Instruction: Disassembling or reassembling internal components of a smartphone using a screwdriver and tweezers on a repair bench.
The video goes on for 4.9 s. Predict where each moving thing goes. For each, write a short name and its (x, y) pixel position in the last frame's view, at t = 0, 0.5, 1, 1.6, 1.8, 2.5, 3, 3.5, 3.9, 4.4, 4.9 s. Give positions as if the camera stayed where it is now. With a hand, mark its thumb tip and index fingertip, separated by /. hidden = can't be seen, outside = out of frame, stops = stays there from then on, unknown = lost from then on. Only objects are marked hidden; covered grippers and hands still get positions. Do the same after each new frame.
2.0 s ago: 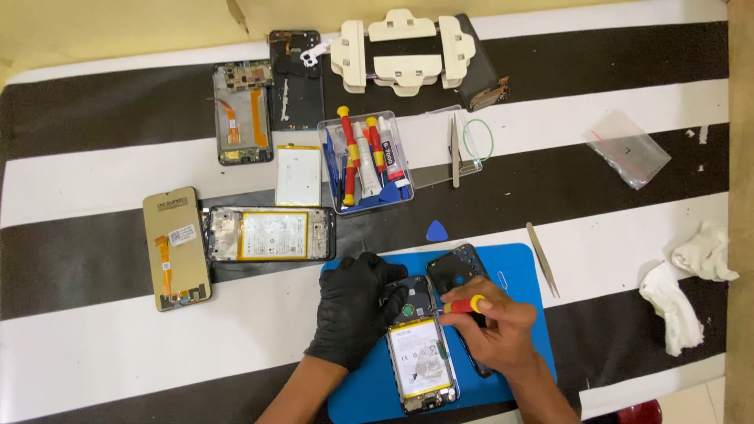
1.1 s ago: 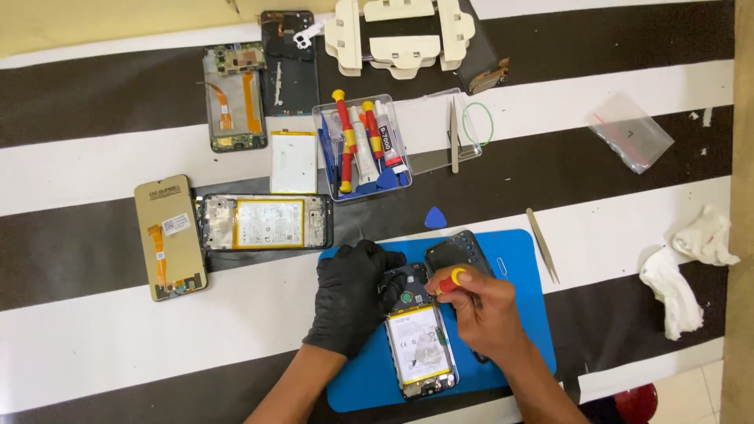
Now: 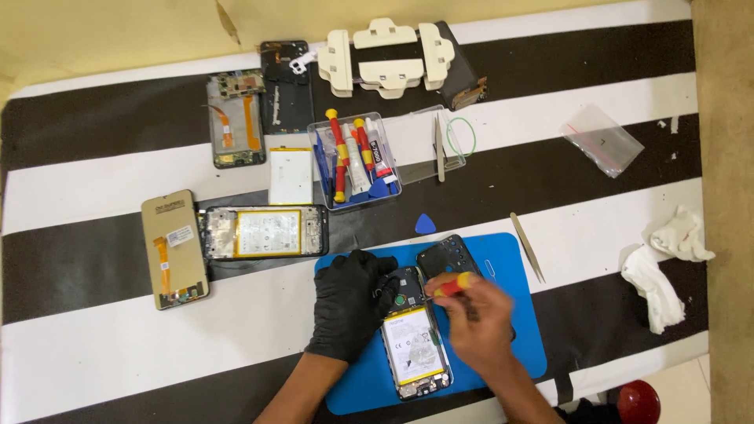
red and yellow precision screwdriver: (449, 289) (549, 298) (545, 306) (552, 306) (550, 304) (570, 288) (508, 306) stops
metal tweezers: (527, 246) (527, 246) (527, 246) (527, 246) (527, 246) (527, 246) (529, 248) (561, 306) (556, 356) (550, 362) (548, 360)
right hand: (440, 298)/(435, 287) (537, 308)/(583, 281) (531, 316)/(579, 292) (537, 312)/(589, 293) (536, 312)/(588, 292) (554, 297)/(596, 258) (526, 265)/(538, 253) (532, 322)/(536, 302) (521, 351)/(535, 344) (519, 343)/(524, 346) (517, 341)/(523, 344)

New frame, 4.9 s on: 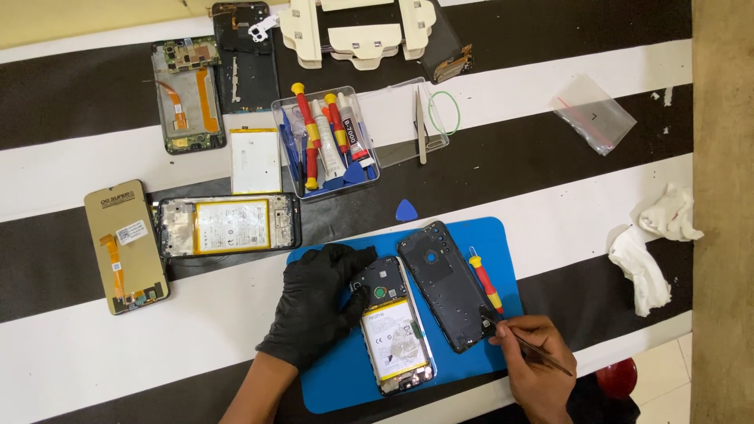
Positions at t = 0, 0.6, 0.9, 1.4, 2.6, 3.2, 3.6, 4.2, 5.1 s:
metal tweezers: (531, 349) (531, 349) (532, 348) (514, 327) (394, 317) (392, 316) (390, 317) (389, 324) (447, 313)
left hand: (364, 285)/(375, 249) (365, 284)/(376, 246) (362, 287)/(374, 250) (339, 288)/(349, 249) (351, 290)/(356, 254) (344, 303)/(358, 253) (352, 310)/(357, 256) (356, 301)/(355, 256) (363, 298)/(361, 256)
right hand: (500, 329)/(507, 332) (499, 331)/(507, 335) (499, 331)/(507, 332) (486, 315)/(498, 319) (376, 319)/(387, 311) (376, 317)/(387, 310) (376, 317)/(387, 312) (375, 319)/(385, 316) (442, 308)/(454, 304)

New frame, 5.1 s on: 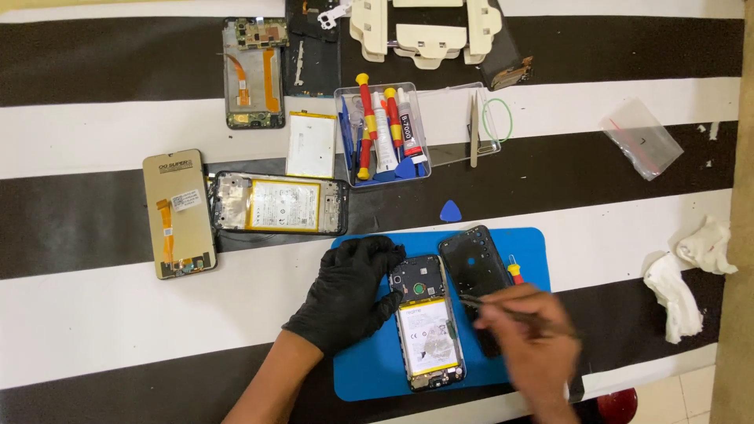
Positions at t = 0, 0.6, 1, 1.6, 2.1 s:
red and yellow precision screwdriver: (520, 281) (520, 281) (527, 301) (452, 304) (439, 296)
metal tweezers: (514, 314) (580, 267) stops
right hand: (486, 312)/(499, 309) (572, 281)/(592, 266) (519, 306)/(529, 272) (451, 311)/(482, 282) (435, 306)/(468, 287)

